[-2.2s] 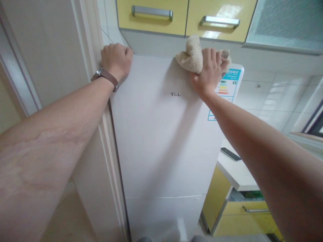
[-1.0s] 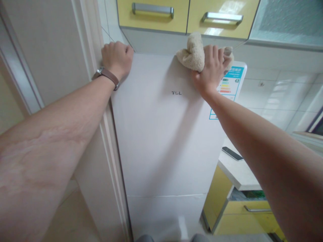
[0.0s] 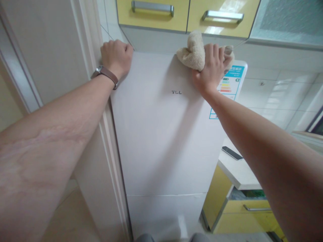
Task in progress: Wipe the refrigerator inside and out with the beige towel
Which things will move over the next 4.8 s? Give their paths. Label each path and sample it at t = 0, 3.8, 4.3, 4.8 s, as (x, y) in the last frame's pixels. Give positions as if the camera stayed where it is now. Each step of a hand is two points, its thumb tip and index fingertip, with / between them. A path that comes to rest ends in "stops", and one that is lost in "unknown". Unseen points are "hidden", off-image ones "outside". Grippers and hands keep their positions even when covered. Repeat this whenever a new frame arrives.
beige towel: (201, 54) (186, 163) (182, 175) (205, 183)
right hand: (196, 69)/(200, 55) (181, 173)/(182, 165) (179, 185)/(178, 177) (203, 190)/(203, 182)

